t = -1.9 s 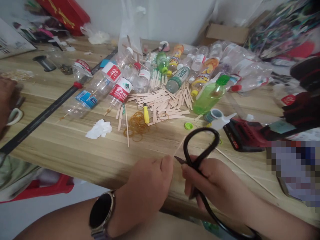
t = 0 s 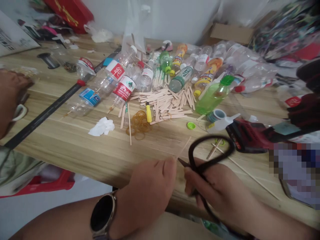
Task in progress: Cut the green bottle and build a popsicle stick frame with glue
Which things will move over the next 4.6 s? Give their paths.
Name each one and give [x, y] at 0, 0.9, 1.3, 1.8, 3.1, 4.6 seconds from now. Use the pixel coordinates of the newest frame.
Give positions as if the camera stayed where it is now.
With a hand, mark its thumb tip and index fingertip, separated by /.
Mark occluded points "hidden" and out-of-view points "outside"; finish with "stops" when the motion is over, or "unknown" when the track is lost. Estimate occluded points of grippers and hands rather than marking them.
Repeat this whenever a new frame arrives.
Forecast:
black loop-handled scissors: [201, 175] [208, 173] [197, 185] [201, 183] [208, 166] [193, 182]
wooden popsicle stick: [181, 153] [181, 152] [182, 152] [180, 149] [172, 141] [177, 148]
left hand: [159, 176]/[170, 173] [161, 174]/[171, 168] [160, 173]/[170, 173] [163, 167]/[170, 168] [167, 149]/[173, 156] [169, 161]/[171, 168]
right hand: [183, 168]/[188, 194] [188, 168]/[185, 184] [196, 174]/[186, 171] [191, 164]/[183, 176] [185, 160]/[186, 172] [200, 167]/[188, 174]

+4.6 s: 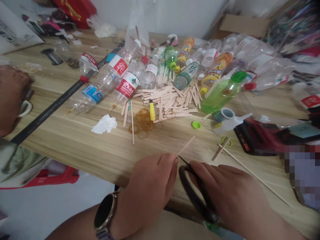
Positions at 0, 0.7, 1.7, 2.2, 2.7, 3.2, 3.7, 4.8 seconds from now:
black loop-handled scissors: [199, 187] [198, 193] [199, 194] [196, 190] [195, 189] [198, 189] [202, 177] [201, 187]
wooden popsicle stick: [182, 149] [182, 157] [183, 158] [180, 156] [181, 156] [183, 155] [182, 154] [188, 153]
left hand: [173, 163]/[175, 169] [176, 167]/[170, 185] [171, 175]/[171, 183] [170, 174]/[168, 181] [167, 177]/[168, 183] [167, 175]/[169, 182] [162, 169]/[168, 176] [169, 167]/[174, 165]
right hand: [207, 171]/[193, 177] [214, 182]/[195, 175] [196, 176]/[190, 181] [195, 172]/[186, 176] [196, 174]/[186, 173] [193, 174]/[187, 174] [180, 167]/[184, 195] [186, 165]/[188, 186]

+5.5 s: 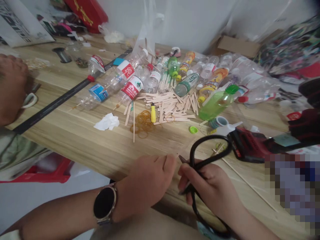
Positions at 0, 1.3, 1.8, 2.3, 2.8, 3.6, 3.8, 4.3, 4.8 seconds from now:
black loop-handled scissors: [198, 173] [196, 180] [199, 184] [205, 169] [209, 169] [196, 158] [218, 153] [196, 164] [195, 167]
wooden popsicle stick: [181, 151] [181, 152] [184, 153] [193, 146] [163, 124] [175, 137] [171, 137] [176, 140] [178, 150]
left hand: [160, 167]/[169, 167] [165, 166]/[167, 168] [166, 168]/[171, 170] [179, 159]/[184, 142] [157, 131]/[161, 138] [165, 148]/[166, 159] [164, 147]/[166, 159] [168, 152]/[168, 162] [167, 161]/[172, 160]
right hand: [180, 163]/[181, 187] [185, 166]/[182, 174] [197, 171]/[186, 165] [188, 163]/[179, 182] [187, 164]/[183, 169] [184, 149]/[182, 155] [193, 146]/[192, 155] [180, 158]/[176, 160] [182, 161]/[181, 181]

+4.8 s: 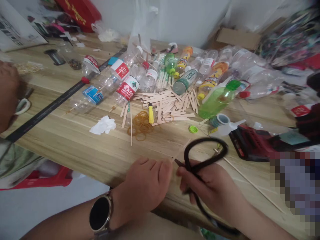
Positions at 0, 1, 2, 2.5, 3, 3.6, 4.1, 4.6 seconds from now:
black loop-handled scissors: [195, 172] [194, 173] [198, 175] [208, 200] [200, 175] [196, 172] [192, 177] [190, 171]
wooden popsicle stick: [177, 155] [177, 153] [179, 153] [153, 125] [176, 149] [177, 144] [175, 153] [172, 151]
left hand: [165, 167]/[170, 165] [163, 165]/[168, 165] [165, 166]/[170, 166] [151, 135]/[154, 150] [166, 156]/[171, 166] [163, 157]/[169, 163] [164, 162]/[168, 164] [161, 164]/[167, 162]
right hand: [180, 167]/[181, 188] [176, 165]/[179, 193] [178, 170]/[179, 189] [189, 180]/[180, 175] [181, 169]/[183, 185] [176, 165]/[175, 198] [176, 162]/[171, 180] [174, 164]/[173, 179]

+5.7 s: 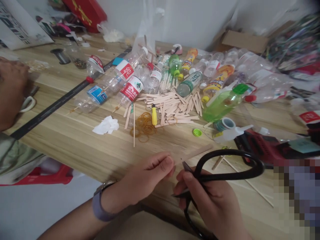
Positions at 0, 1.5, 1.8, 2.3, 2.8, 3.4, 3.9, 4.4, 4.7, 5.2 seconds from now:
black loop-handled scissors: [204, 179] [226, 181] [223, 187] [201, 187] [201, 177] [198, 176] [215, 204] [212, 201] [205, 202] [199, 204]
wooden popsicle stick: [185, 157] [184, 141] [185, 149] [185, 151] [185, 154] [183, 154] [159, 129] [188, 158] [188, 161] [187, 161]
left hand: [175, 157]/[167, 178] [171, 145]/[172, 161] [174, 156]/[172, 166] [174, 161]/[173, 164] [176, 168]/[179, 160] [170, 166]/[174, 162] [157, 144]/[164, 138] [172, 166]/[174, 180] [174, 169]/[175, 184] [173, 171]/[174, 186]
right hand: [181, 170]/[176, 188] [198, 168]/[192, 174] [195, 172]/[188, 170] [203, 173]/[191, 166] [185, 168]/[182, 193] [182, 169]/[181, 190] [191, 184]/[180, 188] [190, 181]/[184, 177] [193, 183]/[184, 178] [200, 181]/[187, 175]

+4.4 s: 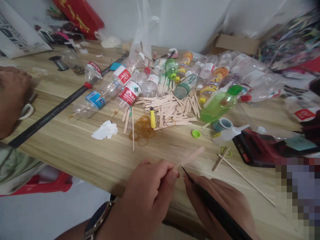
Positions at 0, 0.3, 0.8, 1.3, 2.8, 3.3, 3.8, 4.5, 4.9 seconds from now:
black loop-handled scissors: [211, 203] [204, 204] [199, 207] [204, 208] [205, 182] [203, 188] [205, 187] [180, 160] [203, 160]
wooden popsicle stick: [186, 160] [186, 163] [185, 164] [187, 164] [187, 159] [183, 159] [187, 156] [186, 138] [198, 137]
left hand: [171, 170]/[173, 183] [172, 172]/[174, 188] [172, 174]/[174, 189] [174, 175]/[178, 186] [170, 171]/[178, 165] [165, 174]/[174, 177] [165, 169]/[176, 170] [175, 146]/[179, 146] [181, 148]/[187, 147]
right hand: [189, 184]/[183, 180] [192, 185]/[183, 180] [198, 183]/[186, 177] [206, 189]/[190, 179] [184, 172]/[179, 196] [194, 176]/[187, 179] [190, 175]/[183, 175] [185, 155]/[182, 157] [191, 151]/[186, 167]

